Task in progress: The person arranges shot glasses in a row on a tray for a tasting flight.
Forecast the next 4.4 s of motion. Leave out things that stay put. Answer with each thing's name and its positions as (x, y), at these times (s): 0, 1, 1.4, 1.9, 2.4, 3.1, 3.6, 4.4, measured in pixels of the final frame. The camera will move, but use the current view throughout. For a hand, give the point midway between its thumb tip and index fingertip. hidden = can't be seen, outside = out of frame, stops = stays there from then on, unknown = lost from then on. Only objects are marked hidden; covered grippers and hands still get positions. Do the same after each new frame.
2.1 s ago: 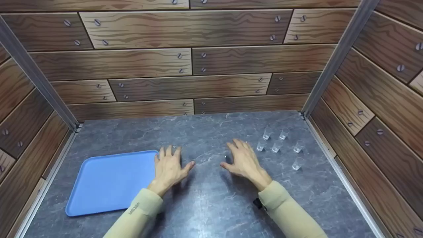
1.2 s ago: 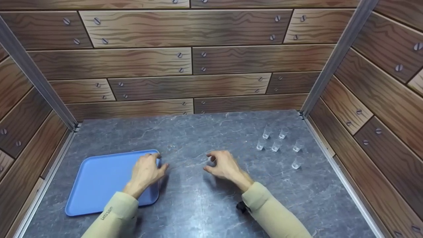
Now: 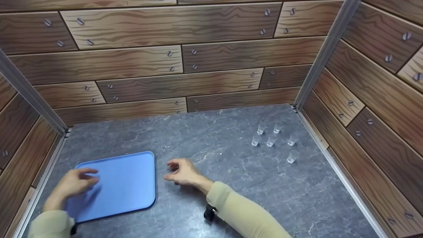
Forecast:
blue plastic tray: (111, 185) (111, 186) (110, 186) (109, 186) (117, 182) (141, 180) (156, 179) (187, 174)
left hand: (108, 176) (84, 186) (84, 188) (83, 188) (88, 182) (112, 178) (126, 177) (156, 172)
right hand: (174, 173) (159, 176) (162, 175) (160, 175) (167, 171) (188, 169) (202, 168) (231, 166)

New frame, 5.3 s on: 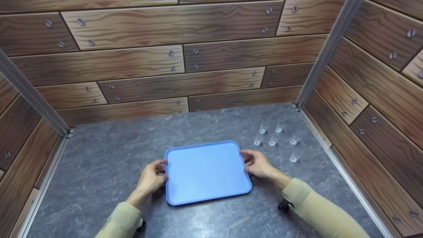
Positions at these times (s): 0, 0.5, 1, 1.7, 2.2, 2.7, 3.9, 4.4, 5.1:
clear shot glass: (295, 157) (295, 157) (295, 157) (295, 157) (295, 157) (295, 157) (295, 156) (291, 155) (275, 153)
right hand: (248, 163) (249, 163) (249, 163) (252, 160) (279, 151) (297, 152) (298, 157) (295, 154) (279, 152)

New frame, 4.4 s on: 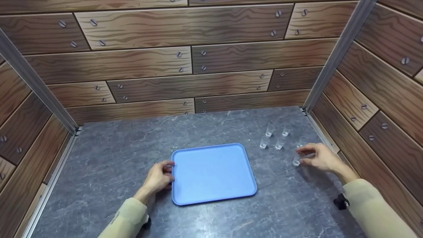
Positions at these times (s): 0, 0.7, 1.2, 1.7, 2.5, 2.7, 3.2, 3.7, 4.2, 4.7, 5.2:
clear shot glass: (297, 159) (280, 156) (267, 154) (249, 153) (218, 157) (212, 157) (196, 157) (183, 158) stops
right hand: (301, 158) (285, 156) (271, 153) (254, 153) (222, 156) (216, 157) (201, 157) (187, 158) (187, 158) (191, 157) (205, 158)

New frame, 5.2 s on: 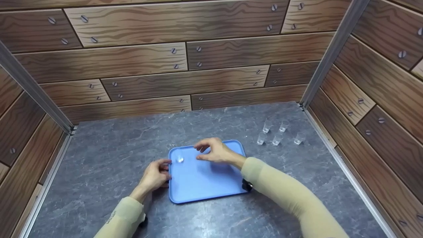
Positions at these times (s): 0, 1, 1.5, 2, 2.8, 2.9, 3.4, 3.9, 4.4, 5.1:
clear shot glass: (299, 139) (299, 139) (299, 139) (299, 139) (299, 138) (299, 138) (297, 138) (295, 136) (281, 134) (256, 141)
right hand: (202, 155) (248, 149) (279, 139) (300, 137) (301, 138) (302, 138) (301, 138) (298, 134) (284, 133) (259, 141)

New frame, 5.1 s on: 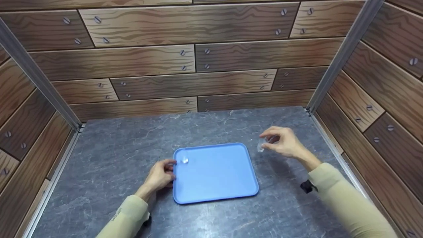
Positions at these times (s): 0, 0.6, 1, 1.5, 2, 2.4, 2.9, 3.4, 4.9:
clear shot glass: (262, 145) (238, 150) (225, 150) (211, 151) (199, 155) stops
right hand: (265, 144) (242, 150) (228, 150) (214, 150) (203, 154) (201, 155) (203, 154) (214, 151) (265, 144)

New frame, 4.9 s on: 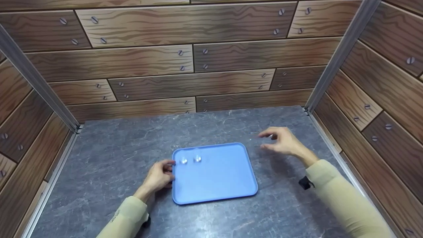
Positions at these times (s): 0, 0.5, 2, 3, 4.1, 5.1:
clear shot glass: (281, 143) (281, 143) (280, 143) (279, 143) (244, 149) (215, 152)
right hand: (264, 144) (281, 142) (285, 144) (282, 142) (248, 149) (219, 151)

